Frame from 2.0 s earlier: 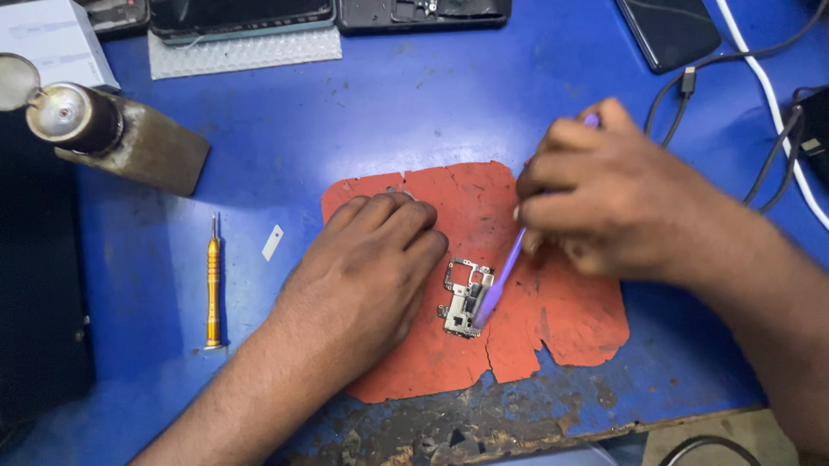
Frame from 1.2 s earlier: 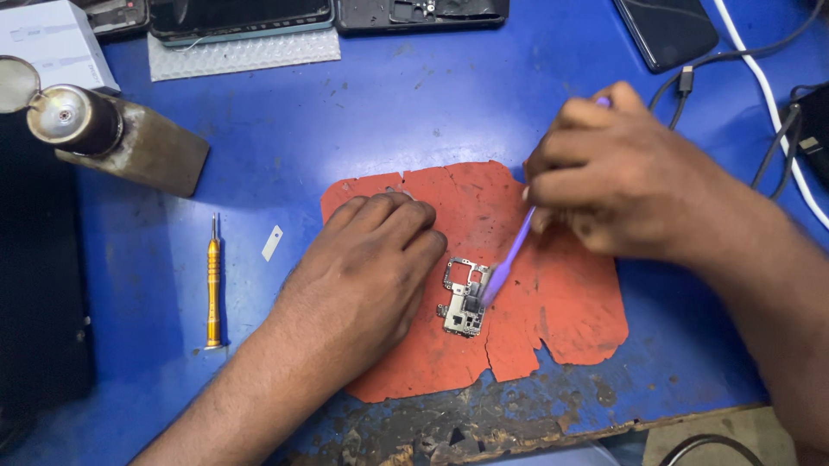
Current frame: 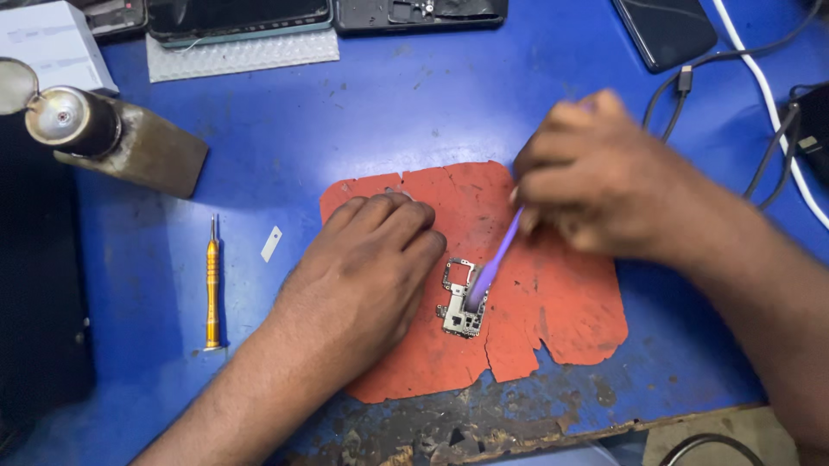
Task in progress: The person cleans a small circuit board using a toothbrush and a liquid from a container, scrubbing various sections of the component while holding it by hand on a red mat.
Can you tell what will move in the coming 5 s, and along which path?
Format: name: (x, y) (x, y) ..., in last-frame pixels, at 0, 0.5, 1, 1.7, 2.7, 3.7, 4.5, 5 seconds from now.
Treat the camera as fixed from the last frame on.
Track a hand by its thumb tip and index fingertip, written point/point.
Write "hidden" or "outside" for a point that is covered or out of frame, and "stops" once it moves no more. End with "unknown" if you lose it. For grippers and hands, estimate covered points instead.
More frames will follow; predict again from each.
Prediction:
purple toothbrush: (512, 229) (497, 262) (513, 229) (498, 260) (495, 254) (512, 225) (497, 257) (517, 223)
right hand: (549, 218)/(532, 212) (539, 259)/(508, 248) (538, 219)/(525, 214) (545, 255)/(516, 248) (533, 246)/(518, 244) (535, 206)/(522, 205) (541, 253)/(513, 246) (543, 208)/(528, 207)

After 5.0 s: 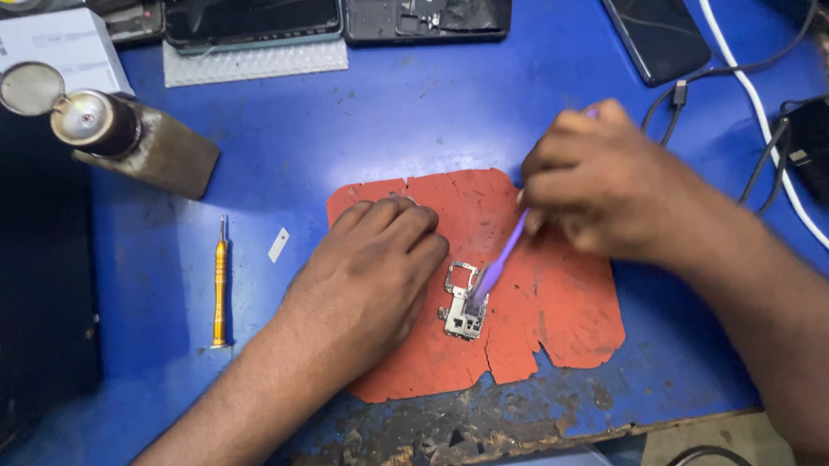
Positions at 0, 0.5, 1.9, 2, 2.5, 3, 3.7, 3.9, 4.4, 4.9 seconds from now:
purple toothbrush: (518, 229) (510, 249) (505, 258) (504, 263) (503, 251) (514, 232) (504, 245) (512, 229) (497, 269) (514, 245)
right hand: (543, 215)/(530, 214) (547, 239)/(537, 242) (539, 250)/(526, 254) (539, 254)/(529, 253) (538, 246)/(529, 244) (531, 220)/(524, 217) (537, 237)/(530, 240) (540, 212)/(523, 208) (542, 264)/(509, 254) (550, 238)/(543, 239)

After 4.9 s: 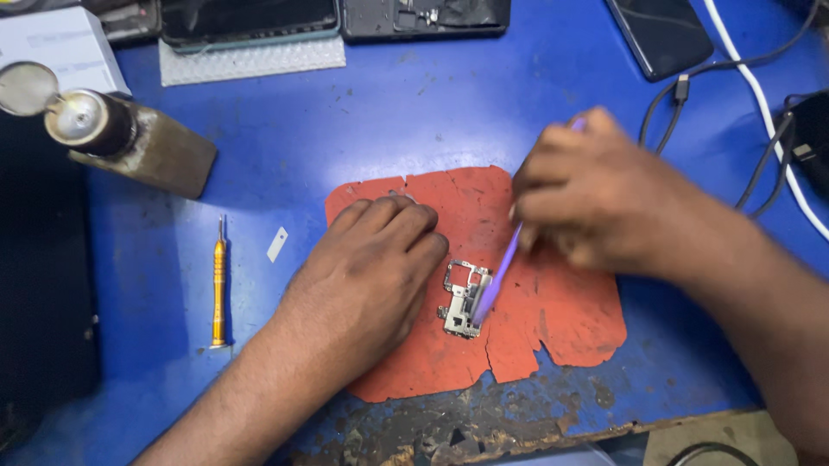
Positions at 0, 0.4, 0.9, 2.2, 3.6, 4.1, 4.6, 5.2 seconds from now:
purple toothbrush: (514, 242) (503, 266) (517, 230) (501, 252) (522, 228) (506, 256) (507, 253) (505, 261)
right hand: (552, 235)/(544, 236) (549, 260)/(517, 250) (546, 223)/(534, 215) (545, 244)/(528, 247) (542, 216)/(534, 211) (543, 249)/(530, 252) (544, 246)/(529, 253) (552, 251)/(522, 246)

